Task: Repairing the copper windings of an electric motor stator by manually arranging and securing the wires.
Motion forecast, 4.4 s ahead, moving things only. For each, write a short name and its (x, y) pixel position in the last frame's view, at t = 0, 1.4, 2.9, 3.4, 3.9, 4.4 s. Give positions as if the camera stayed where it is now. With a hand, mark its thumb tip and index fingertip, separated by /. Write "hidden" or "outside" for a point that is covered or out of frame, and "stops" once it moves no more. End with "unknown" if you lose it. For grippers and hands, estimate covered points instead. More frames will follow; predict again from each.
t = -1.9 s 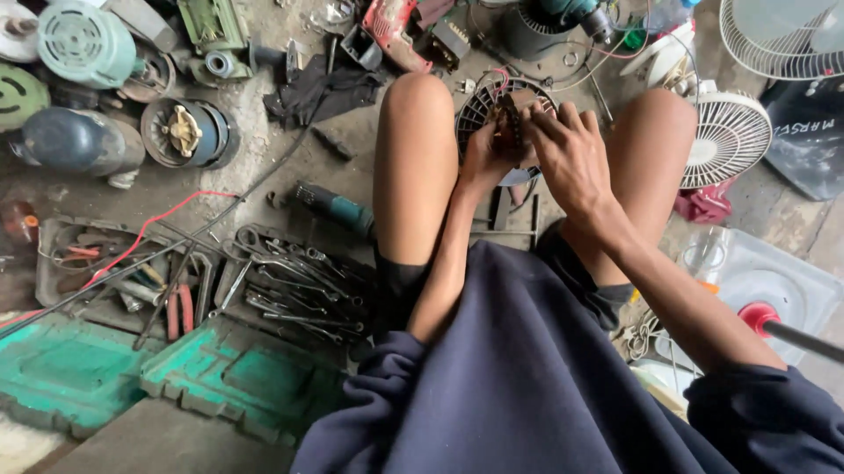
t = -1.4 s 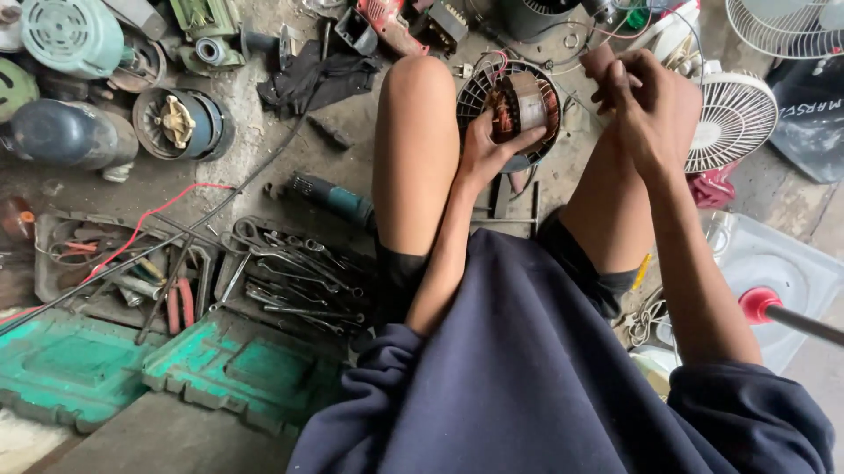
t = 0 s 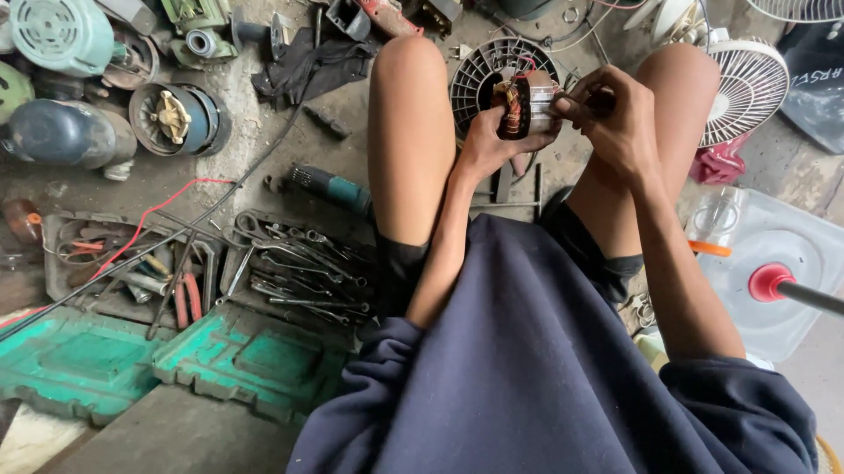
motor stator with copper windings: (530, 105) (525, 112) (518, 92) stops
small piece of brown sandpaper: (587, 100) (561, 84) (584, 91) (578, 84) (566, 101) (548, 91)
left hand: (545, 141)/(534, 131) (541, 148)/(538, 128) (538, 122)/(534, 116) (542, 125)/(541, 118) (545, 124)/(539, 126) (544, 127)/(534, 112)
right hand: (556, 107)/(577, 98) (542, 92)/(563, 80) (560, 87)/(575, 85) (563, 76)/(553, 61) (576, 85)/(583, 79) (555, 98)/(561, 88)

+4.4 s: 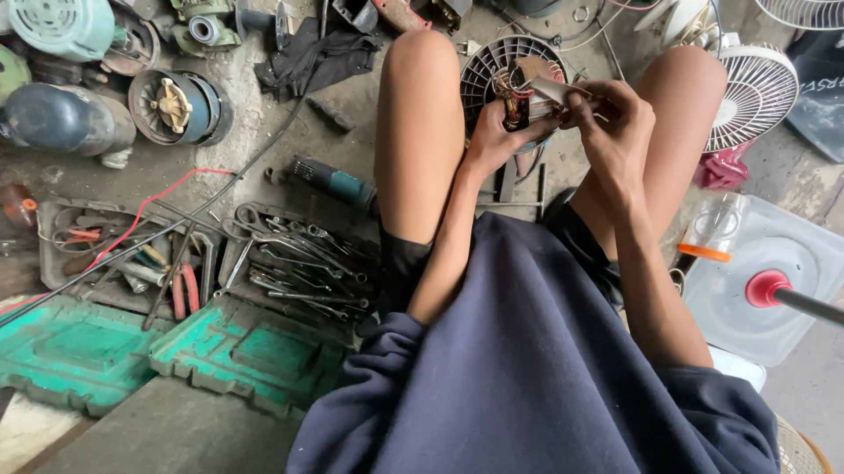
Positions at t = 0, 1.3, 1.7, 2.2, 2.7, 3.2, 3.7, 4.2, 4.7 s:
small piece of brown sandpaper: (559, 92) (564, 91) (552, 91) (549, 80) (551, 71) (548, 78) (570, 82) (586, 71) (566, 55)
left hand: (553, 128)/(544, 113) (559, 119)/(517, 131) (550, 121)/(529, 122) (536, 121)/(522, 118) (536, 118)/(523, 111) (534, 119)/(525, 105) (534, 127)/(525, 117) (546, 120)/(541, 96) (551, 126)/(539, 85)
right hand: (566, 99)/(573, 89) (564, 75)/(558, 82) (552, 83)/(553, 85) (529, 74)/(543, 75) (524, 74)/(549, 67) (534, 66)/(538, 71) (554, 76)/(557, 84) (572, 66)/(589, 88) (543, 63)/(572, 56)

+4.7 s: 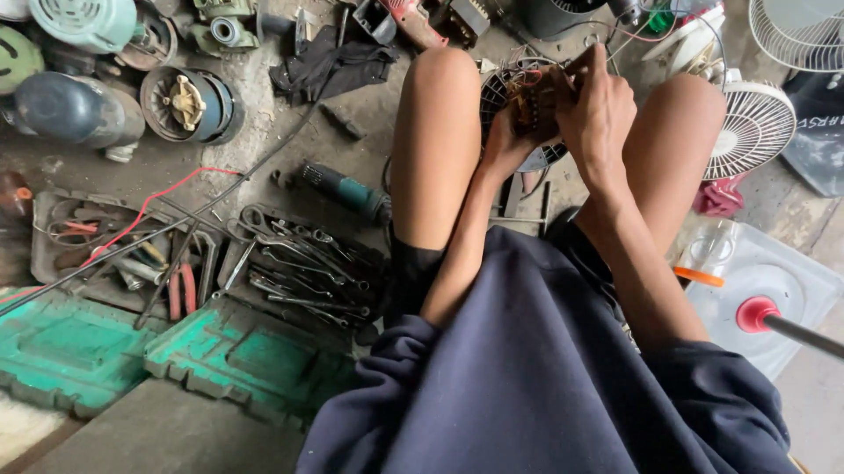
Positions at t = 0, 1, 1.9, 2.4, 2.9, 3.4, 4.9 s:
motor stator with copper windings: (541, 105) (526, 112) (511, 89) (520, 88) (521, 79) (517, 80) (543, 97)
small piece of brown sandpaper: (578, 66) (550, 77) (547, 73) (545, 70) (550, 60) (544, 54) (600, 84)
left hand: (556, 136)/(547, 95) (552, 130)/(537, 118) (561, 135)/(548, 129) (571, 99)/(560, 95) (538, 107)/(530, 103) (531, 98)/(521, 102) (570, 119)/(547, 121)
right hand: (554, 73)/(583, 67) (542, 72)/(555, 76) (523, 73)/(535, 57) (536, 90)/(547, 77) (543, 62)/(556, 50) (536, 53)/(551, 56) (578, 68)/(575, 112)

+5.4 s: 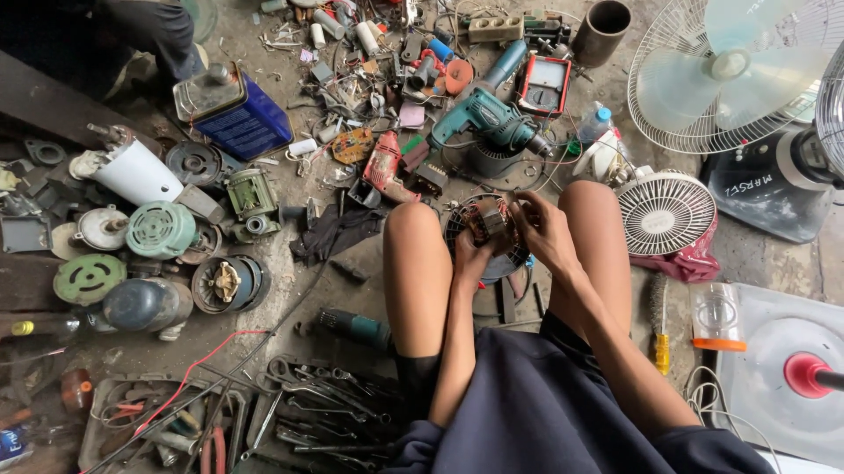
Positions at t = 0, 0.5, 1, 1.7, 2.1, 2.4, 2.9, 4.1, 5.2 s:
small piece of brown sandpaper: (521, 208) (520, 211) (521, 212) (519, 212) (518, 212) (517, 216) (518, 219) (492, 227) (494, 235)
left hand: (501, 237)/(493, 239) (499, 239)/(492, 241) (507, 231)/(494, 239) (509, 229)/(494, 237) (508, 231)/(494, 239) (495, 217)/(482, 239) (470, 205)/(480, 228) (466, 207)/(483, 219) (466, 213)/(478, 224)
right hand: (514, 203)/(513, 199) (508, 207)/(509, 205) (502, 212)/(516, 217) (500, 210)/(515, 214) (501, 212)/(513, 211) (501, 214)/(511, 211) (513, 218)/(508, 210) (489, 220)/(485, 215) (495, 233)/(489, 228)

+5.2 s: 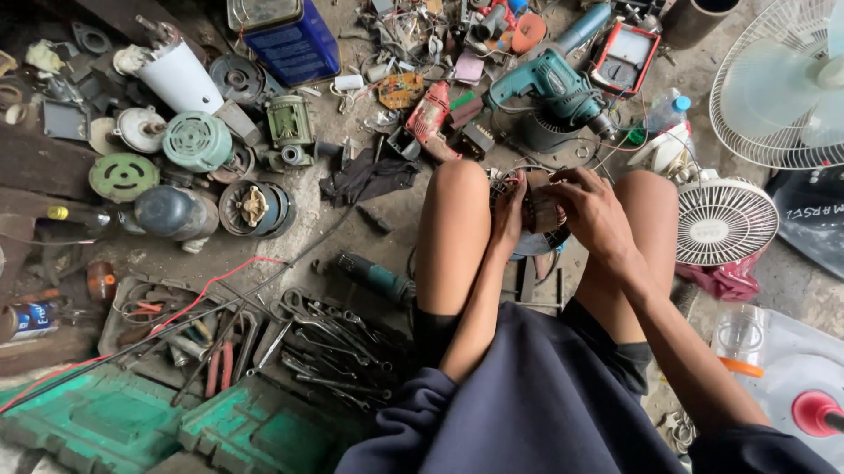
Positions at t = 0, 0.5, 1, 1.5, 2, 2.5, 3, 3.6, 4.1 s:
small piece of brown sandpaper: (550, 204) (562, 184) (542, 186) hidden hidden hidden hidden hidden hidden
left hand: (522, 174)/(530, 189) (528, 173)/(537, 201) (524, 166)/(530, 178) (522, 163)/(529, 177) (520, 168)/(531, 181) (521, 169)/(532, 178) (516, 174)/(531, 186) (515, 177)/(531, 187) (513, 168)/(524, 171)
right hand: (551, 203)/(546, 195) (566, 185)/(553, 179) (556, 197)/(546, 193) (550, 195)/(539, 187) (537, 189)/(536, 175) (532, 193)/(535, 177) (538, 182)/(528, 162) (544, 168)/(542, 165) (545, 200)/(544, 179)

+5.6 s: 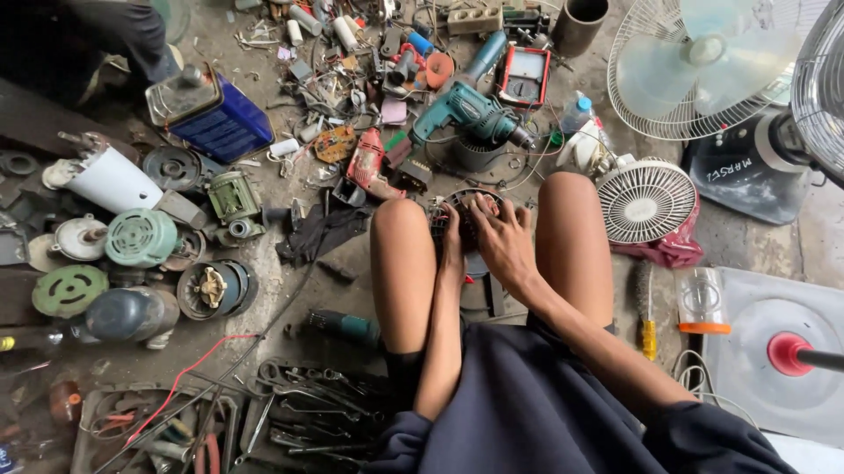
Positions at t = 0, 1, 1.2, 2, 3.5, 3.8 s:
left hand: (445, 203)/(456, 202) (447, 208)/(474, 202) (448, 206)/(466, 199) (448, 209)/(473, 212) (459, 208)/(470, 211) (463, 209)/(469, 209)
right hand: (486, 226)/(470, 200) (483, 218)/(470, 195) (479, 223)/(469, 208) (480, 214)/(472, 200) (482, 203)/(480, 202) (476, 206)/(470, 203)

